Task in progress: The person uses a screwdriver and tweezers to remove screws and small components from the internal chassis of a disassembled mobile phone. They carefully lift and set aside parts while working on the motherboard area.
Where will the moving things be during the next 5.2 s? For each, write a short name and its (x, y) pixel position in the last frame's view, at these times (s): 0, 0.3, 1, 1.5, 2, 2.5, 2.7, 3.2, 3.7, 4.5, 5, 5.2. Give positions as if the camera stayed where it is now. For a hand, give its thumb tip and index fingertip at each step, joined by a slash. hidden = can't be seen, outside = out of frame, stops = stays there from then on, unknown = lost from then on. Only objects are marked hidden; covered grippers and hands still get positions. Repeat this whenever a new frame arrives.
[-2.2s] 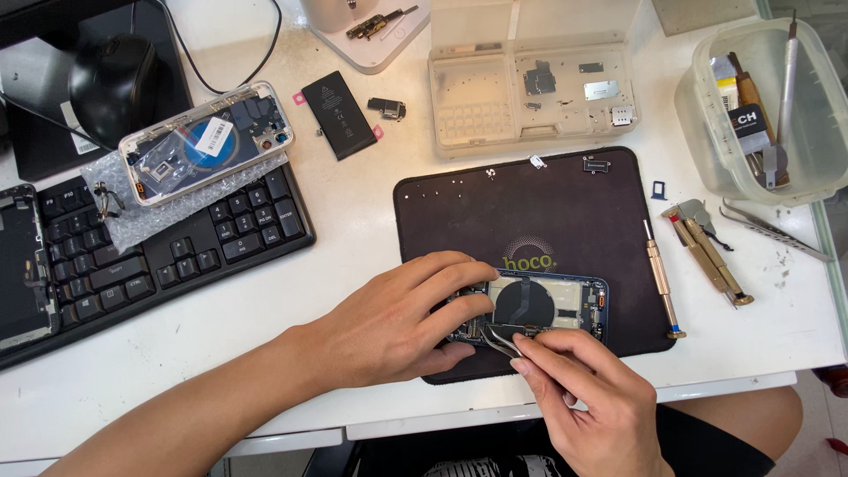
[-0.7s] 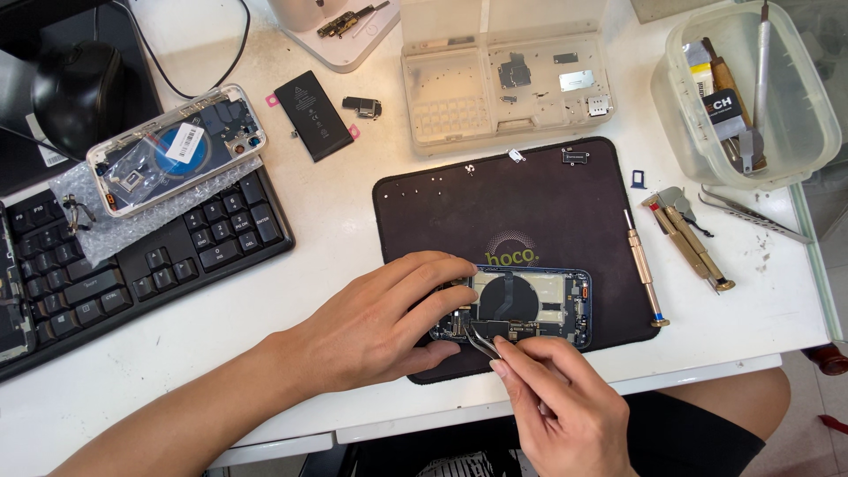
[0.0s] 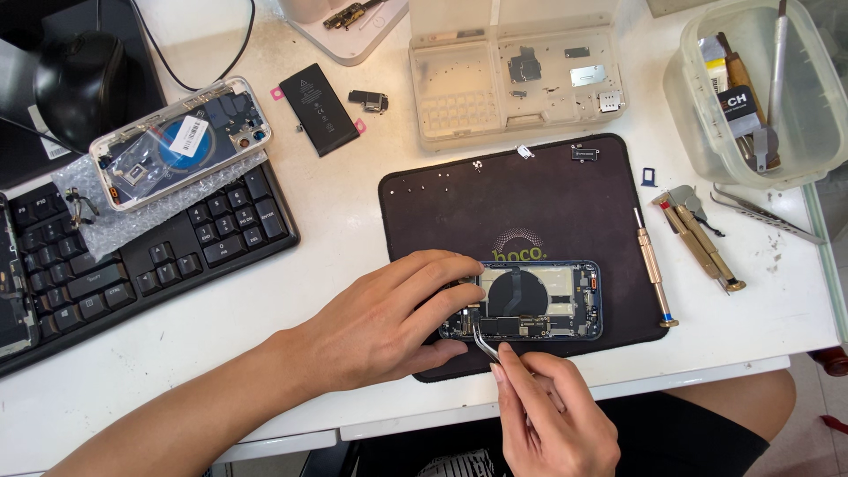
opened blue phone chassis: (521, 301) (522, 299) (505, 283) (527, 281) (530, 286) (530, 287) (531, 287) (529, 288) (528, 288) (532, 283) stops
curved perforated tweezers: (501, 362) (502, 362) (605, 341) (597, 367) (572, 362) (570, 361) (570, 361) (569, 365) (568, 368) (596, 348) (555, 351) (556, 349)
left hand: (458, 354)/(475, 293) (455, 356)/(477, 293) (474, 362)/(470, 255) (513, 392)/(527, 297) (466, 382)/(570, 308) (467, 383)/(571, 307) (464, 382)/(572, 308) (466, 384)/(572, 310) (466, 382)/(571, 311) (487, 405)/(559, 284) (486, 379)/(504, 319) (491, 373)/(507, 306)
right hand: (499, 374)/(505, 346) (498, 374)/(505, 347) (588, 322)/(602, 303) (597, 369)/(598, 339) (571, 378)/(572, 344) (572, 381)/(573, 344) (574, 384)/(571, 346) (572, 387)/(571, 350) (572, 384)/(577, 356) (579, 351)/(584, 325) (545, 352)/(538, 318) (540, 346)/(541, 320)

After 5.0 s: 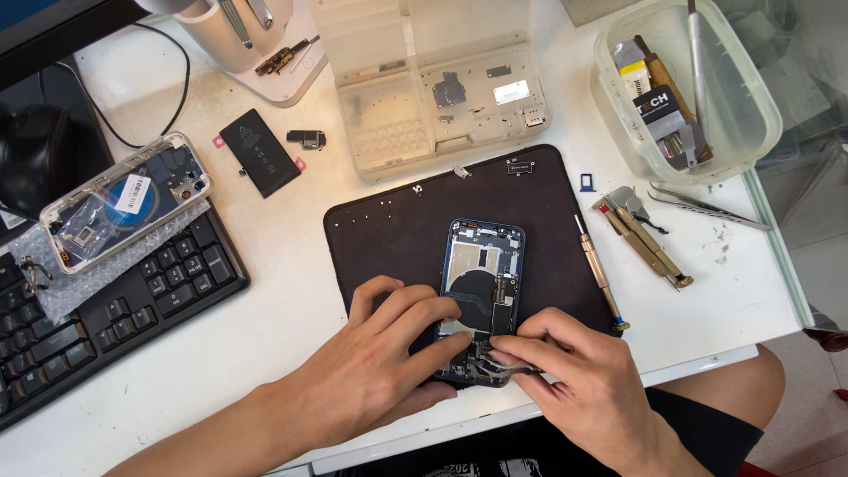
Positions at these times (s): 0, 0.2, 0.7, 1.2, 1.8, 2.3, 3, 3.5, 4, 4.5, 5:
curved perforated tweezers: (519, 368) (520, 366) (531, 352) (529, 356) (543, 373) (543, 372) (542, 376) (541, 377) (540, 380) (545, 391) (545, 386)
left hand: (450, 403)/(462, 343) (453, 398)/(464, 330) (443, 401)/(451, 317) (447, 400)/(457, 311) (465, 399)/(485, 325) (476, 392)/(495, 338) (475, 394)/(509, 329) (475, 394)/(506, 330) stops
right hand: (511, 369)/(499, 337) (505, 364)/(503, 339) (514, 355)/(511, 322) (511, 362)/(506, 326) (553, 392)/(542, 358) (550, 392)/(540, 359) (555, 401)/(544, 362) (551, 393)/(543, 359) (543, 397)/(537, 363) (536, 397)/(537, 371) (539, 395)/(538, 362)

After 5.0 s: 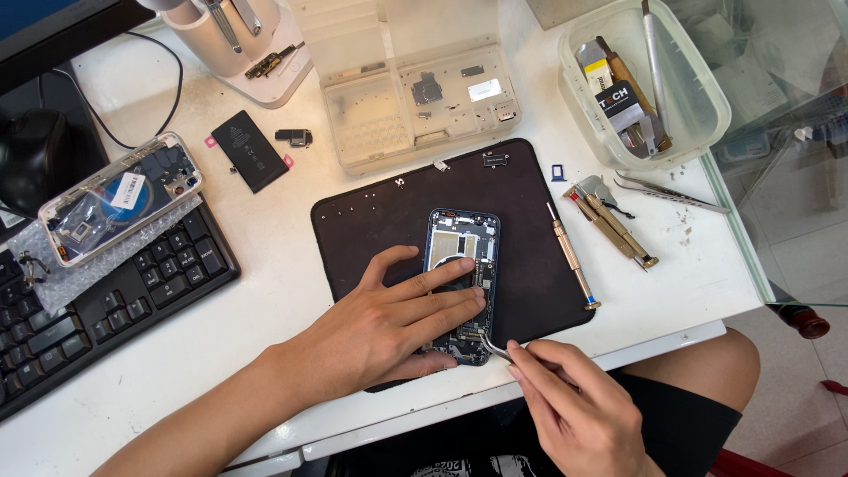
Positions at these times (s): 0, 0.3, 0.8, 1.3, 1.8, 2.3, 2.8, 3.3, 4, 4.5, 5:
opened blue phone chassis: (461, 288) (460, 287) (462, 287) (458, 291) (446, 296) (442, 297) (444, 299) (445, 299) (456, 299) stops
curved perforated tweezers: (522, 362) (529, 349) (550, 346) (558, 311) (529, 293) (510, 268) stops
left hand: (451, 374)/(479, 311) (454, 374)/(481, 306) (464, 376)/(472, 313) (515, 402)/(434, 277) (400, 364)/(398, 248) (432, 354)/(427, 322) (428, 350)/(421, 321) (418, 343)/(414, 340) (414, 332)/(415, 320) (419, 337)/(415, 334) (400, 348)/(407, 338)
right hand: (517, 371)/(515, 340) (527, 355)/(526, 327) (535, 345)/(537, 318) (539, 297)/(549, 275) (526, 268)/(535, 250) (497, 306)/(490, 290) (465, 344)/(465, 313) (476, 335)/(467, 315) stops

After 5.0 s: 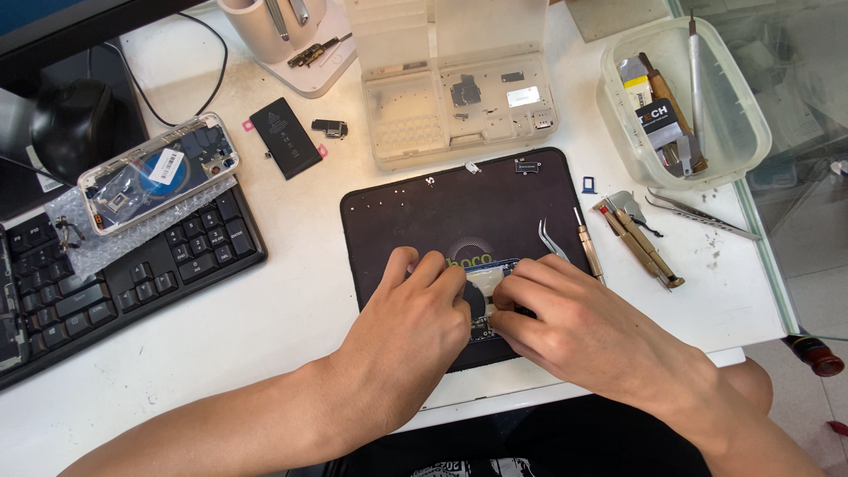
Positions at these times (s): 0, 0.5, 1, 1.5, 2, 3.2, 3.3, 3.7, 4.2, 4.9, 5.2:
opened blue phone chassis: (480, 301) (477, 301) (475, 303) (476, 305) (471, 307) (471, 309) (470, 309) (471, 309) (474, 319) (457, 317) (454, 315)
left hand: (421, 345)/(429, 335) (434, 340)/(434, 333) (454, 353)/(446, 324) (459, 361)/(445, 317) (462, 364)/(441, 323) (458, 365)/(436, 325) (459, 365)/(439, 323) (464, 366)/(439, 323) (456, 380)/(448, 328) (405, 337)/(420, 301) (395, 382)/(416, 304)
right hand: (505, 338)/(493, 318) (502, 339)/(496, 322) (498, 345)/(497, 319) (496, 353)/(492, 323) (485, 364)/(493, 319) (491, 339)/(477, 308) (492, 342)/(477, 312) (494, 340)/(480, 324) (474, 362)/(475, 329) (479, 357)/(479, 329) (484, 355)/(481, 324)

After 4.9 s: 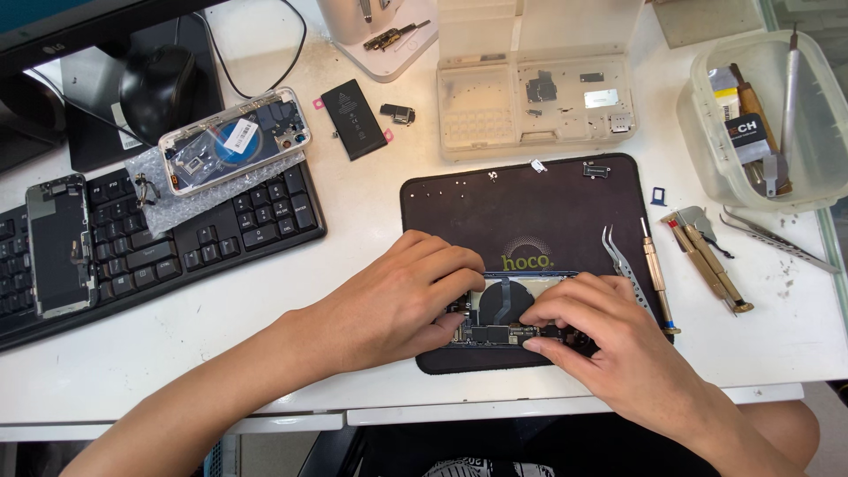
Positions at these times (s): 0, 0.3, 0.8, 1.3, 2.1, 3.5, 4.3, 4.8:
opened blue phone chassis: (510, 310) (509, 308) (512, 303) (533, 291) (544, 289) (547, 288) stops
brass screwdriver: (718, 266) (718, 266) (718, 266) (718, 266) (759, 263) (526, 317) (501, 334) (531, 315)
left hand: (456, 324)/(476, 289) (443, 367)/(473, 292) (445, 359)/(482, 266) (469, 349)/(493, 252) (480, 343)/(501, 247) (480, 346)/(504, 250) (475, 354)/(505, 251) (472, 350)/(502, 251)
right hand: (528, 353)/(531, 325) (533, 352)/(533, 319) (553, 331)/(561, 310) (685, 286)/(699, 261) (745, 266)/(763, 254) (510, 333)/(525, 280) (521, 382)/(497, 357) (530, 363)/(480, 325)

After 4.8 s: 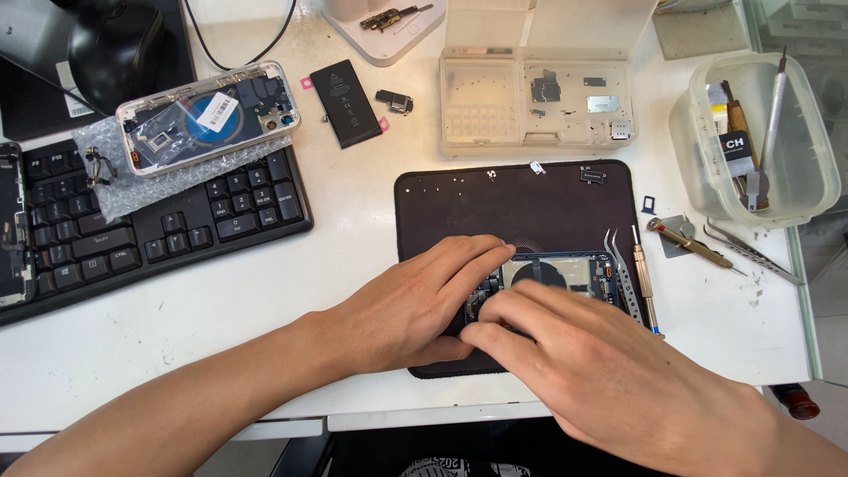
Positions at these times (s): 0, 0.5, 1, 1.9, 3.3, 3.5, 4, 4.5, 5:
opened blue phone chassis: (542, 288) (537, 286) (537, 294) stops
brass screwdriver: (534, 318) (571, 301) (610, 283) (744, 288) (555, 312) (554, 313) (563, 316) (588, 314) (597, 309)
left hand: (464, 353)/(504, 254) (475, 345)/(506, 255) (506, 346)/(510, 290) (577, 135)/(567, 130) (467, 346)/(493, 284) (468, 347)/(497, 281) (466, 344)/(489, 329) (472, 346)/(477, 322) (520, 349)/(510, 315)
right hand: (527, 367)/(479, 328) (526, 353)/(471, 298) (582, 297)/(608, 225) (666, 284)/(721, 241) (540, 345)/(537, 308) (538, 344)/(535, 311) (539, 349)/(533, 311) (558, 331)/(551, 309) (544, 315)/(546, 294)

